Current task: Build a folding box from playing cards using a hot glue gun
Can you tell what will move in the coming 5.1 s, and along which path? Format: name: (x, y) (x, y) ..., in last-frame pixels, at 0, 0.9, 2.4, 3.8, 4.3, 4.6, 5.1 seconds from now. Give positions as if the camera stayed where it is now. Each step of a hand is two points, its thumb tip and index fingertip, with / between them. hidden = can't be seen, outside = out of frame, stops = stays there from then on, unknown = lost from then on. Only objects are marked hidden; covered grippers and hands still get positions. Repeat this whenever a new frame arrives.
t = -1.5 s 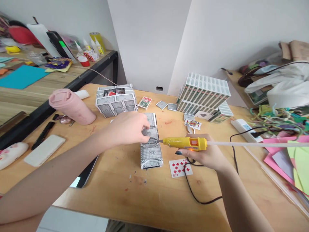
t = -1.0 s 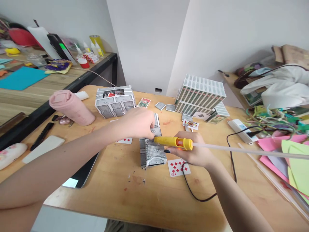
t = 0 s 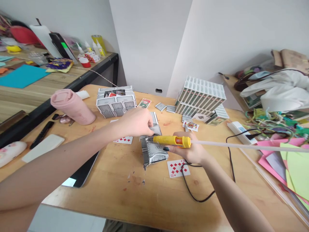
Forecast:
yellow hot glue gun: (173, 140) (177, 140) (175, 139) (177, 141) (178, 143) (177, 146) (205, 116)
right hand: (166, 147)/(176, 148) (168, 147)/(183, 149) (167, 146)/(173, 148) (179, 148)/(185, 148) (178, 148)/(183, 150) (177, 150)/(182, 154) (201, 127)/(206, 124)

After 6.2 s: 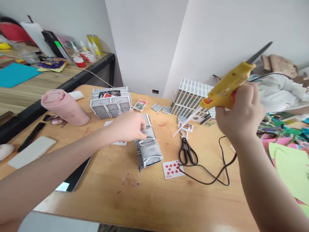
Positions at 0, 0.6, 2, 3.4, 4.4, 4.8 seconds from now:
yellow hot glue gun: (229, 86) (272, 73) (179, 140) (174, 147) (171, 141) (177, 142)
right hand: (221, 106)/(226, 95) (227, 102)/(238, 90) (176, 148)/(176, 151) (171, 153)/(179, 156) (169, 147)/(172, 151) (175, 149)/(180, 155)

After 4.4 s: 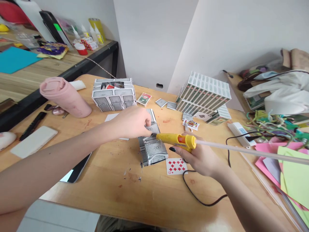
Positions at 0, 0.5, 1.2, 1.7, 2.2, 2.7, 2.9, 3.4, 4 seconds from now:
yellow hot glue gun: (177, 140) (184, 141) (181, 148) (180, 149) (181, 149) (179, 148) (176, 146) (185, 148) (179, 151)
right hand: (175, 146)/(178, 150) (182, 148)/(186, 155) (179, 152)/(185, 157) (180, 154)/(185, 158) (179, 153)/(185, 158) (178, 152)/(184, 158) (175, 152)/(182, 156) (185, 154)/(192, 159) (180, 155)/(185, 160)

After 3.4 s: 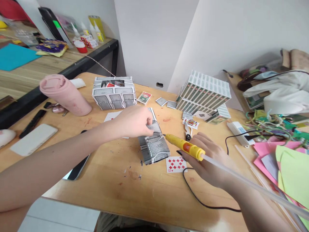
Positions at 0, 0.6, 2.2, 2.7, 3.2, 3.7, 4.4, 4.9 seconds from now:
yellow hot glue gun: (185, 146) (180, 148) (216, 136) (213, 133) (200, 131) (195, 132) (190, 132) (191, 132)
left hand: (152, 131)/(146, 131) (152, 132)/(146, 131) (154, 130)/(148, 131) (154, 123)/(152, 130) (160, 128)/(153, 136) (159, 130)/(160, 135) stops
right hand: (185, 152)/(192, 157) (180, 153)/(185, 158) (207, 140)/(204, 138) (204, 138)/(200, 137) (195, 135)/(190, 139) (194, 136)/(190, 144) (189, 139)/(189, 141) (189, 138)/(183, 137)

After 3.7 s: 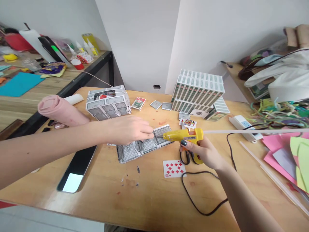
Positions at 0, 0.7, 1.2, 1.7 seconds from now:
right hand: (182, 141)/(182, 148) (178, 144)/(179, 146) (178, 143)/(174, 142) unknown

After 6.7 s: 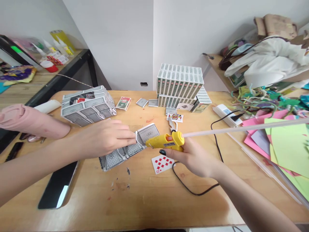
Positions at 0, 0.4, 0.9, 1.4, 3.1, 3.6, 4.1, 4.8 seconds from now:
yellow hot glue gun: (167, 141) (171, 144) (168, 142) (171, 143) (180, 125) stops
right hand: (164, 151)/(158, 148) (169, 154)/(163, 149) (164, 151)/(159, 149) (168, 152)/(163, 150) (179, 129)/(175, 126) (177, 128)/(173, 126) (186, 127)/(176, 125) (185, 127)/(175, 127)

